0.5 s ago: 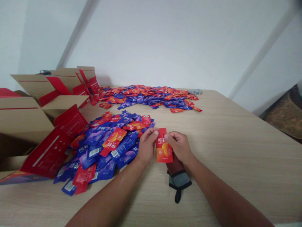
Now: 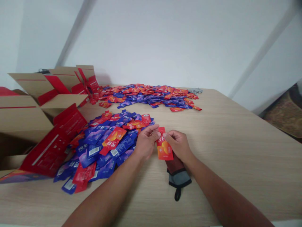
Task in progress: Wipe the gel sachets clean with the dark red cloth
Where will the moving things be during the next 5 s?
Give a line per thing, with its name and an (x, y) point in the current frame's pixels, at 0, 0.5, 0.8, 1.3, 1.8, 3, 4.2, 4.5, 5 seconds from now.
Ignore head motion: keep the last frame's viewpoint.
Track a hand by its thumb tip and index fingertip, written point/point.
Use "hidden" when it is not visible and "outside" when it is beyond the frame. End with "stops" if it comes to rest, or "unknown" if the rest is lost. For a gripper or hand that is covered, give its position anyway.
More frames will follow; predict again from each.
red and orange gel sachet: (164, 146) (163, 148) (163, 150) (164, 146) (163, 137) (162, 125) (162, 125) (158, 126) (163, 125)
left hand: (162, 134)/(158, 126) (161, 131)/(159, 133) (161, 131)/(158, 137) (154, 130)/(148, 141) (160, 131)/(158, 137) (159, 130)/(159, 139) (162, 132)/(159, 139) (162, 136)/(160, 142) (166, 140)/(165, 139)
right hand: (164, 134)/(165, 140) (163, 136)/(165, 141) (164, 136)/(164, 140) (166, 133)/(167, 138) (168, 130)/(168, 137) (167, 132)/(168, 139) (165, 133)/(166, 138) (167, 130)/(164, 133) (165, 132)/(164, 137)

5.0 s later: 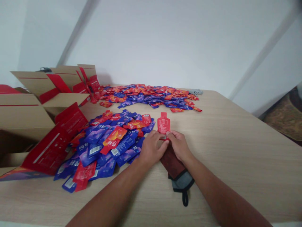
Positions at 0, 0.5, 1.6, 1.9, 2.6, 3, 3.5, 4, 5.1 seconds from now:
red and orange gel sachet: (164, 125) (162, 126) (169, 144) (166, 142) (162, 141) (168, 156) (170, 148) (169, 154) (167, 152)
dark red cloth with grey trim: (176, 168) (176, 168) (176, 168) (176, 168) (181, 175) (189, 167) (174, 169) (176, 145) (175, 143)
left hand: (166, 141)/(166, 139) (160, 131)/(158, 138) (168, 137)/(163, 144) (163, 134)/(160, 141) (160, 135)/(158, 141) (166, 146)/(164, 146) (173, 181)/(175, 167) (173, 180)/(175, 166) (171, 176)/(173, 164)
right hand: (166, 132)/(165, 137) (167, 131)/(168, 138) (172, 128)/(174, 134) (174, 127)/(172, 131) (182, 170)/(179, 153) (187, 154)/(190, 144) (173, 163)/(165, 151) (175, 142)/(169, 135) (174, 139)/(168, 134)

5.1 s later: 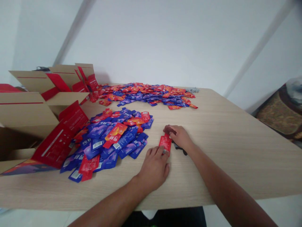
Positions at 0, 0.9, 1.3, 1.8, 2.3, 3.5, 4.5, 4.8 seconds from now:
red and orange gel sachet: (165, 144) (165, 144) (164, 145) (165, 144) (165, 147) (167, 150) (166, 144) (166, 144)
dark red cloth with grey trim: (172, 135) (172, 137) (174, 142) (172, 136) (169, 144) (171, 144) (181, 135) (179, 139)
left hand: (169, 165)/(170, 155) (169, 165)/(170, 154) (169, 165)/(171, 154) (169, 165)/(170, 154) (169, 165)/(171, 154) (170, 161)/(168, 153) (168, 159)/(167, 156) (165, 160)/(167, 157)
right hand: (171, 133)/(166, 129) (172, 136)/(167, 130) (173, 140)/(167, 132) (172, 134)/(167, 129) (169, 144)/(162, 139) (170, 144)/(164, 137) (179, 132)/(177, 128) (175, 137)/(171, 132)

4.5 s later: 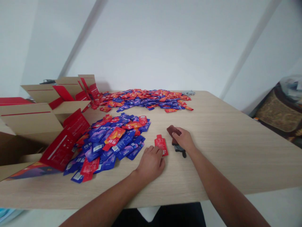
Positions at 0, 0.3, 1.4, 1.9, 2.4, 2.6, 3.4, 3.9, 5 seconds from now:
red and orange gel sachet: (161, 145) (161, 145) (156, 141) (156, 139) (157, 142) stops
dark red cloth with grey trim: (175, 136) (172, 140) (165, 144) (163, 147) (165, 141) (167, 138) (166, 138) (164, 141) (165, 141)
left hand: (163, 159)/(163, 157) (161, 160)/(162, 158) (161, 160)/(161, 162) stops
right hand: (174, 133)/(172, 130) (170, 138)/(166, 133) (165, 146)/(158, 141) (165, 148)/(158, 142) (165, 141)/(161, 136) (167, 138)/(165, 131) (166, 138)/(163, 131) (163, 142)/(159, 135) (165, 141)/(161, 135)

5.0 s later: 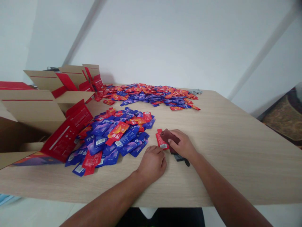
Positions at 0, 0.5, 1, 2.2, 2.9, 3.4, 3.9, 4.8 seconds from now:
left hand: (164, 160)/(165, 161) (166, 163)/(167, 164) (162, 157)/(165, 152) (162, 158)/(166, 152) (161, 158)/(166, 146) (166, 161)/(168, 149) (169, 163)/(170, 151) (164, 150)/(163, 147)
right hand: (170, 140)/(166, 133) (171, 138)/(169, 132) (168, 143)/(163, 136) (171, 143)/(166, 136) (171, 143)/(166, 137) (173, 139)/(170, 133) (175, 137)/(173, 132) (176, 137)/(174, 135)

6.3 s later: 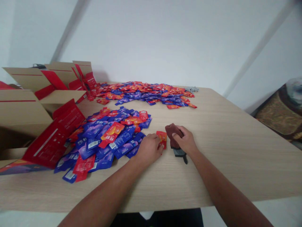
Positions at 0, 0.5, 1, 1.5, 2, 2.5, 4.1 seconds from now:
dark red cloth with grey trim: (174, 137) (168, 140) (169, 131) (167, 134) (163, 136) (169, 133) (168, 134)
left hand: (162, 145)/(161, 146) (163, 149)/(163, 151) (161, 149)/(162, 150) (161, 147)/(164, 149) (161, 147)/(165, 149) (160, 148)/(164, 150) (160, 145)/(168, 146)
right hand: (174, 134)/(172, 128) (167, 140)/(162, 135) (169, 130)/(168, 126) (166, 134)/(163, 130) (164, 138)/(159, 133) (168, 133)/(166, 127) (167, 136)/(164, 130)

